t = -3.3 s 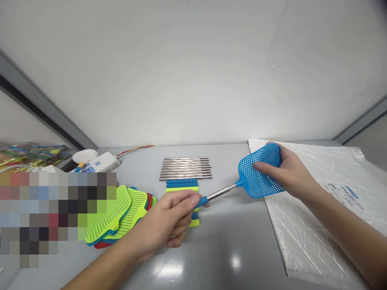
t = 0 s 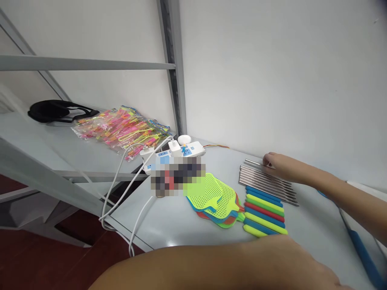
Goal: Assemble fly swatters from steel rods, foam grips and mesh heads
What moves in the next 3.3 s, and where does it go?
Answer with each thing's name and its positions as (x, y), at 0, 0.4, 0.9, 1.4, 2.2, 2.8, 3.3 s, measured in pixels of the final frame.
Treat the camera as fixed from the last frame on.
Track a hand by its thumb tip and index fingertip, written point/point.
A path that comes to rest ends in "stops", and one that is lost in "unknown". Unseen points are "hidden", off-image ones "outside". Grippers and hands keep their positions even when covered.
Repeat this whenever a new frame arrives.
telescopic steel rod: (264, 165) (364, 202) outside outside outside outside (380, 242)
neon yellow foam grip: (256, 232) (278, 238) (297, 266) (302, 253) (301, 247) (305, 255) (292, 236)
left hand: outside (291, 247)/(275, 240) (323, 276)/(303, 268) (334, 263)/(324, 271) (352, 261)/(328, 267) (359, 268)/(345, 278) (332, 247)/(324, 256)
right hand: (265, 167)/(266, 168) (339, 203)/(342, 200) outside/(359, 243) outside (347, 222)/(355, 236) (336, 241)/(331, 253) (353, 238)/(359, 240)

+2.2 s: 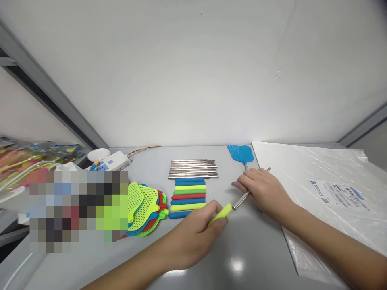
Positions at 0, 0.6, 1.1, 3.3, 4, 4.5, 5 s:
telescopic steel rod: (249, 191) (245, 204) (237, 194) (86, 259) (42, 253) (108, 207) (224, 181)
neon yellow foam grip: (218, 217) (220, 223) (214, 211) outside outside (124, 261) (209, 223)
neon yellow mesh head: (121, 205) (121, 205) (121, 205) (121, 205) (115, 219) (212, 159) (239, 155)
left hand: (229, 216)/(222, 228) (232, 219)/(233, 229) (223, 211)/(225, 218) (76, 289)/outside (45, 265)/(59, 280) (112, 219)/(116, 242) (221, 189)/(222, 211)
right hand: (237, 183)/(245, 190) (233, 201)/(233, 211) (241, 193)/(247, 191) (185, 227)/(187, 218) (111, 244)/(110, 242) (207, 180)/(210, 179) (239, 163)/(245, 173)

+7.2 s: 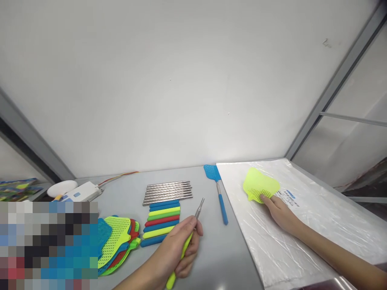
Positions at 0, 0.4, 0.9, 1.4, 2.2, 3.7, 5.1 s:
blue fly swatter: (218, 188) (218, 188) (218, 188) (218, 188) (218, 188) (231, 209) (223, 186)
telescopic steel rod: (199, 210) (198, 209) (198, 212) (198, 211) (197, 213) (195, 214) (192, 220)
neon yellow foam grip: (183, 253) (183, 252) (184, 251) (183, 250) (180, 256) (181, 255) (169, 288)
neon yellow mesh head: (260, 185) (251, 182) (224, 175) (212, 180) (207, 179) (204, 180) (198, 183)
left hand: (195, 216)/(201, 234) (194, 215)/(200, 233) (196, 217)/(199, 235) (196, 218)/(199, 234) (194, 217)/(194, 235) (193, 219)/(196, 237) (194, 216)/(192, 236)
right hand: (260, 195)/(263, 206) (251, 192)/(253, 202) (228, 184)/(227, 201) (216, 188)/(221, 205) (212, 191)/(220, 208) (212, 192)/(214, 198) (197, 193)/(206, 203)

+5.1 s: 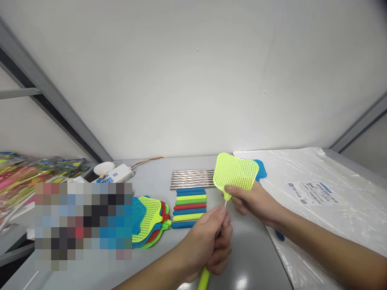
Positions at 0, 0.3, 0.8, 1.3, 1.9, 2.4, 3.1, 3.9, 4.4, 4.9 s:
telescopic steel rod: (224, 211) (232, 201) (235, 195) (235, 193) (241, 187) (254, 177) (270, 171) (330, 185) outside outside
neon yellow foam grip: (206, 275) (205, 276) (201, 271) (199, 270) (195, 266) (181, 266) (165, 258) outside outside outside
neon yellow mesh head: (235, 173) (250, 155) (264, 136) (264, 133) (283, 117) (324, 96) (386, 75) hidden hidden hidden
left hand: (226, 206)/(225, 227) (228, 211)/(228, 233) (226, 207)/(226, 229) (225, 209)/(224, 230) (224, 210)/(223, 232) (224, 210)/(219, 232) (219, 210)/(209, 232) (218, 245)/(211, 274) outside outside
right hand: (229, 183)/(239, 194) (237, 171)/(235, 178) (244, 165)/(239, 174) (240, 172)/(236, 185) (239, 177)/(235, 192) (248, 174)/(242, 185) (256, 176)/(248, 186) (294, 192)/(277, 203) outside/(353, 228) outside

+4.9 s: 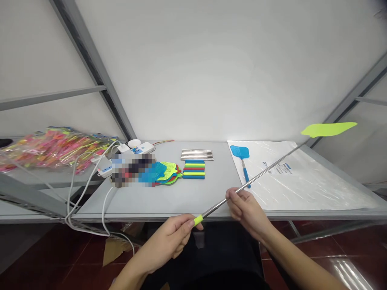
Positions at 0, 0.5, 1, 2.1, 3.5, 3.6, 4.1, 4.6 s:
telescopic steel rod: (255, 178) (246, 186) (236, 191) (216, 191) (237, 164) stops
neon yellow foam grip: (191, 225) (184, 227) (188, 228) (201, 201) (240, 171) (240, 170) (243, 171) (239, 170)
neon yellow mesh head: (328, 129) (316, 145) (288, 154) (240, 168) (237, 149) (237, 149) (230, 149) (228, 152)
left hand: (192, 219)/(197, 229) (186, 222)/(192, 232) (191, 222)/(199, 230) (202, 200)/(208, 209) (244, 181)/(246, 170) (245, 182)/(248, 171) (246, 183)/(244, 166) (192, 182)/(195, 182)
right hand: (234, 188)/(231, 195) (251, 176)/(246, 184) (240, 180)/(230, 185) (236, 166)/(235, 170) (245, 176)/(243, 174) (245, 177)/(243, 174) (244, 175)/(243, 173) (222, 169)/(221, 171)

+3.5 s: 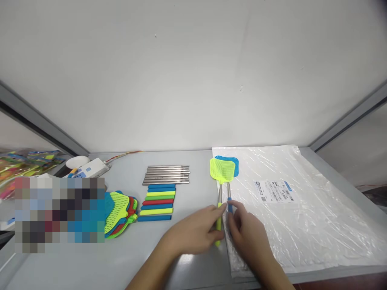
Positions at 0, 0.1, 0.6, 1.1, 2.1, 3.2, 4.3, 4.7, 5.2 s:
neon yellow foam grip: (218, 223) (220, 221) (224, 219) (220, 220) (211, 224) stops
neon yellow mesh head: (222, 169) (221, 168) (213, 167) (212, 171) stops
blue mesh head: (92, 215) (92, 215) (92, 215) (92, 215) (88, 221) (188, 245) stops
telescopic steel rod: (168, 166) (168, 166) (168, 166) (168, 166) (167, 170) (194, 197) (168, 254) (185, 249) (190, 238)
blue foam grip: (155, 217) (155, 217) (155, 217) (155, 217) (155, 217) (155, 217) (136, 251) (163, 250) (165, 246)
left hand: (226, 235)/(231, 208) (228, 237)/(233, 211) (230, 233)/(229, 198) (140, 250)/(149, 242) (67, 250)/(81, 235) (181, 247)/(181, 242) (130, 255)/(143, 243) (155, 256)/(167, 243) (162, 250)/(168, 246)
right hand: (230, 215)/(228, 206) (230, 215)/(228, 206) (229, 213)/(229, 206) (195, 211)/(196, 208) (172, 169)/(175, 171) (202, 206)/(204, 203) (200, 261)/(192, 244) (199, 251)/(188, 240) (203, 239)/(200, 238)

